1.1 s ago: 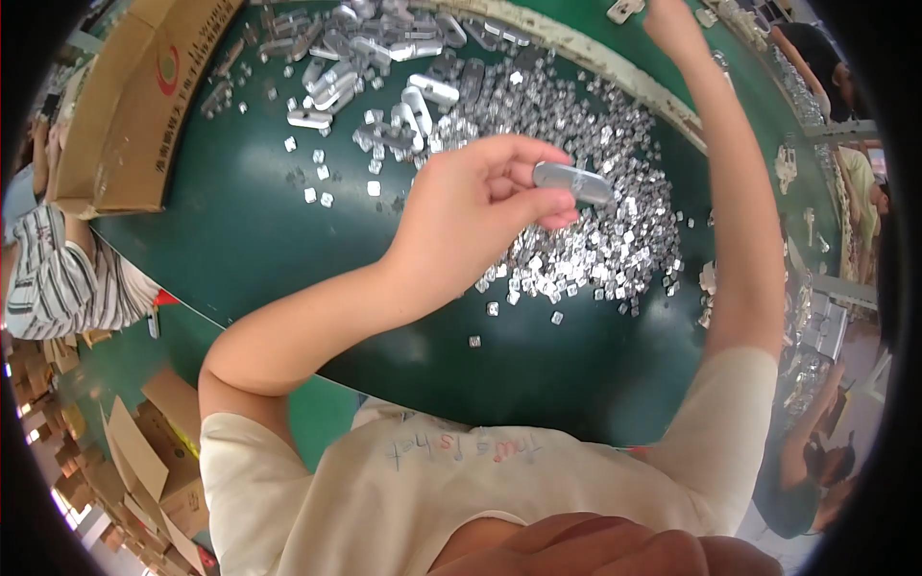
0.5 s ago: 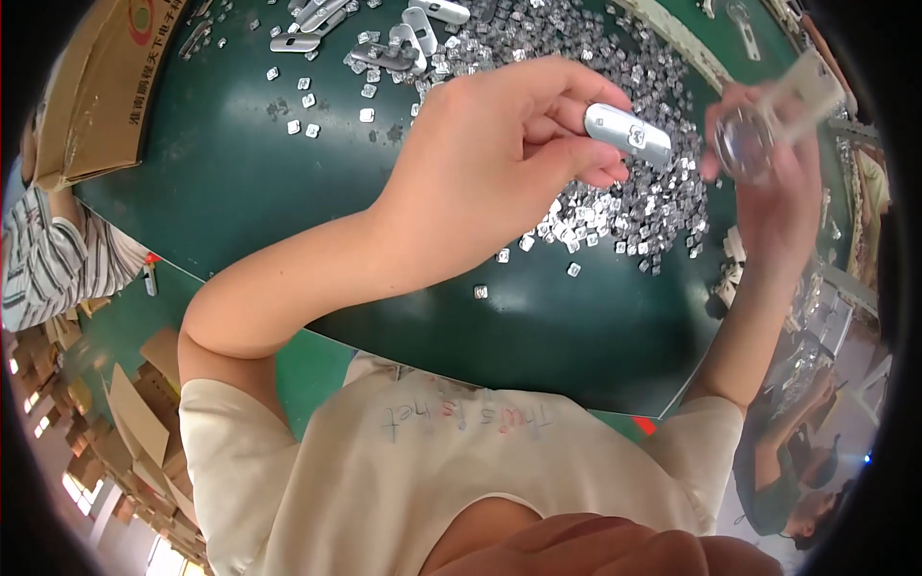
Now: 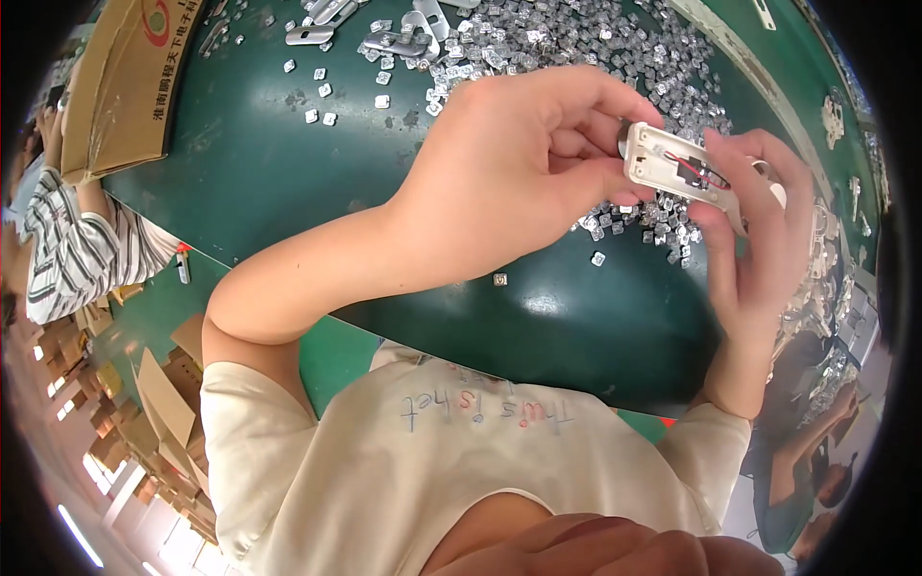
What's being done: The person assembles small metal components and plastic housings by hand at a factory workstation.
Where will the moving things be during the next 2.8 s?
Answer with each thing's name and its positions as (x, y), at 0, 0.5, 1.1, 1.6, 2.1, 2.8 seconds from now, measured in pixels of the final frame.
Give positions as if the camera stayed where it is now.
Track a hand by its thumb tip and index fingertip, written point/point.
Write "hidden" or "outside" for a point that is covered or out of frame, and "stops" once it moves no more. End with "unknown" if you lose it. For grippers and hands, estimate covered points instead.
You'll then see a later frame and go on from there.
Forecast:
white plastic housing with wires: (691, 170) (671, 179) (664, 89) hidden hidden hidden
silver oblong cover with square hole: hidden hidden hidden hidden (609, 77) (632, 122)
left hand: (628, 174)/(645, 131) (632, 181)/(636, 148) (592, 80)/(580, 51) outside (598, 74)/(604, 44) (616, 138)/(617, 90)
right hand: (694, 202)/(715, 138) (678, 204)/(698, 147) (644, 92)/(665, 67) (646, 91)/(642, 53) (648, 138)/(650, 121) (697, 157)/(677, 103)

